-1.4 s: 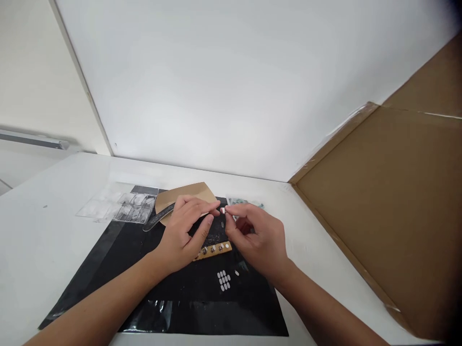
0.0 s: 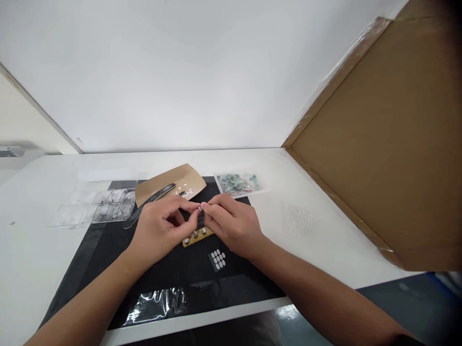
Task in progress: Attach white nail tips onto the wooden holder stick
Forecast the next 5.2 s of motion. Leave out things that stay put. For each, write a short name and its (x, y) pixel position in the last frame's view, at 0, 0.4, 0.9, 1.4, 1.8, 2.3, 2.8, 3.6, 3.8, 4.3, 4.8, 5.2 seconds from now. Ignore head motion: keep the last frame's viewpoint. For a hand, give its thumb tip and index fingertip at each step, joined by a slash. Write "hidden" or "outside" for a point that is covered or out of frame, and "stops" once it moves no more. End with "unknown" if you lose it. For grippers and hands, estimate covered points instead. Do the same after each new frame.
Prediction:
small metal nail stand: (200, 208) (199, 209) (195, 214) (195, 216) (197, 217) (200, 214) stops
right hand: (207, 208)/(204, 210) (206, 209)/(207, 216) (203, 213)/(207, 225) (201, 216)/(206, 225) (202, 216)/(208, 225) (206, 213)/(207, 218) (208, 213)/(209, 218) (210, 212)/(208, 215) (209, 213)/(209, 218) (209, 212)/(209, 216) stops

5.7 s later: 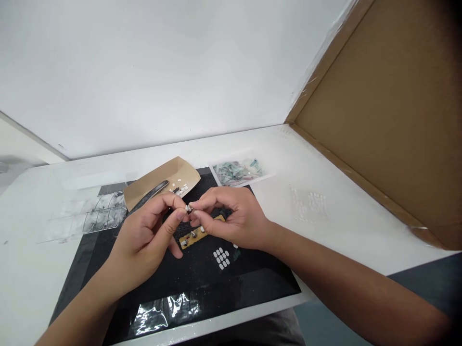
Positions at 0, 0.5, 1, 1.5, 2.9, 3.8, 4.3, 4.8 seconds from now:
small metal nail stand: (188, 209) (188, 213) (192, 225) (193, 229) (195, 227) (201, 197) (215, 220) (218, 221)
left hand: (184, 210)/(187, 214) (186, 224)/(189, 206) (182, 228)/(191, 225) (177, 233)/(188, 234) (178, 234)/(180, 235) (150, 186)/(154, 188) (209, 254)/(200, 223) (202, 237)/(200, 227)
right hand: (196, 218)/(189, 210) (197, 224)/(193, 215) (197, 234)/(196, 230) (200, 236)/(197, 233) (200, 220)/(190, 225) (207, 202)/(207, 200) (216, 225)/(218, 219) (218, 225)/(216, 223)

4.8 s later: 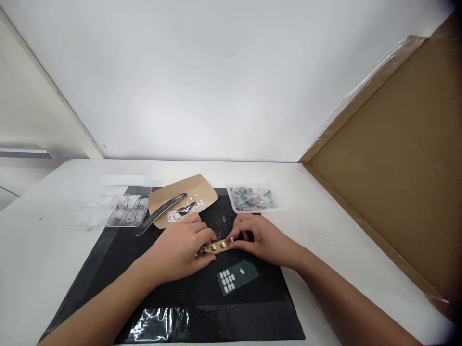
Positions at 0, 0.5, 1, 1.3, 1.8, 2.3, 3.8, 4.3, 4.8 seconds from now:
left hand: (212, 254)/(212, 243) (210, 256)/(210, 245) (210, 256)/(210, 245) (211, 259)/(210, 244) (204, 234)/(206, 237) (177, 254)/(202, 233) (208, 252)/(223, 244) (209, 255)/(220, 254) (208, 253)/(219, 252)
right hand: (229, 245)/(227, 243) (232, 242)/(228, 243) (231, 245)/(228, 243) (233, 247)/(228, 239) (235, 250)/(229, 235) (233, 251)/(228, 236) (229, 258)/(229, 244) (244, 224)/(256, 233) (273, 190)/(265, 188)

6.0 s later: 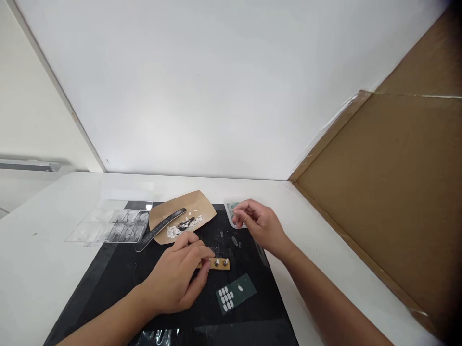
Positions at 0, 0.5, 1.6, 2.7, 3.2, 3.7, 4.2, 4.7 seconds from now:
brown paper tray: (182, 216) (182, 216) (182, 216) (182, 216) (195, 221) stops
curved black nail file: (160, 227) (160, 227) (160, 227) (160, 227) (172, 224) (171, 226) (172, 228) (182, 222)
translucent nail tip: (235, 215) hidden (214, 243) (224, 226) (231, 218) (223, 226) (220, 233) (220, 227)
left hand: (205, 263)/(214, 262) (207, 259)/(219, 257) (205, 253)/(219, 247) (190, 234)/(188, 239) (182, 223)/(180, 215) (178, 225)/(175, 226) (176, 226)/(175, 225) (184, 222)/(192, 219)
right hand: (235, 210)/(234, 215) (212, 258)/(215, 244) (215, 249)/(219, 248) (227, 225)/(225, 226) (233, 219)/(233, 222) (226, 229)/(227, 232) (223, 234)/(226, 237) (223, 227)/(227, 234)

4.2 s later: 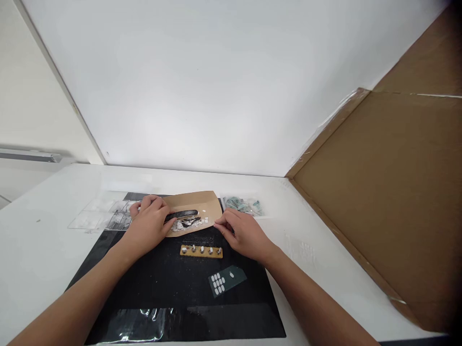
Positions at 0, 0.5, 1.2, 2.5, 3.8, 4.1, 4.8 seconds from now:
curved black nail file: (169, 216) (177, 208) (187, 227) (185, 222) (187, 224) (188, 225) (190, 226)
translucent nail tip: (214, 223) (215, 217) (203, 218) (204, 211) (199, 219) (199, 220) (203, 216)
left hand: (173, 216)/(172, 215) (180, 211)/(187, 208) (198, 229)/(198, 249) (195, 223)/(199, 239) (194, 227)/(195, 244) (194, 227)/(195, 244) (193, 232)/(205, 224)
right hand: (217, 224)/(220, 227) (218, 218)/(221, 223) (208, 219)/(209, 227) (208, 211)/(209, 221) (206, 214)/(211, 226) stops

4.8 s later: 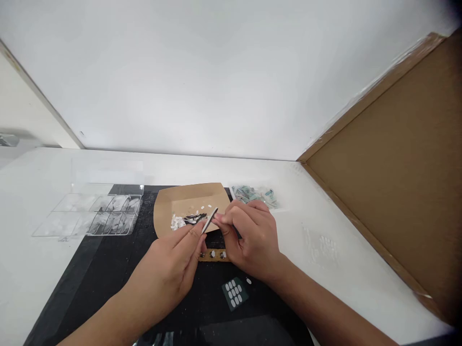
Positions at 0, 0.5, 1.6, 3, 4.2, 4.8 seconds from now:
curved black nail file: (199, 236) (169, 213) stops
translucent nail tip: (213, 218) (239, 198) (216, 218) (224, 243) (235, 254) (234, 253)
left hand: (201, 241)/(216, 228) (180, 212)/(176, 193) (206, 229)/(214, 218) (216, 243)/(221, 240) (221, 265)/(239, 254) (227, 271)/(238, 264)
right hand: (220, 214)/(226, 231) (243, 197)/(242, 201) (227, 222)/(220, 221) (224, 251)/(223, 235) (232, 265)/(236, 247) (231, 261)/(238, 249)

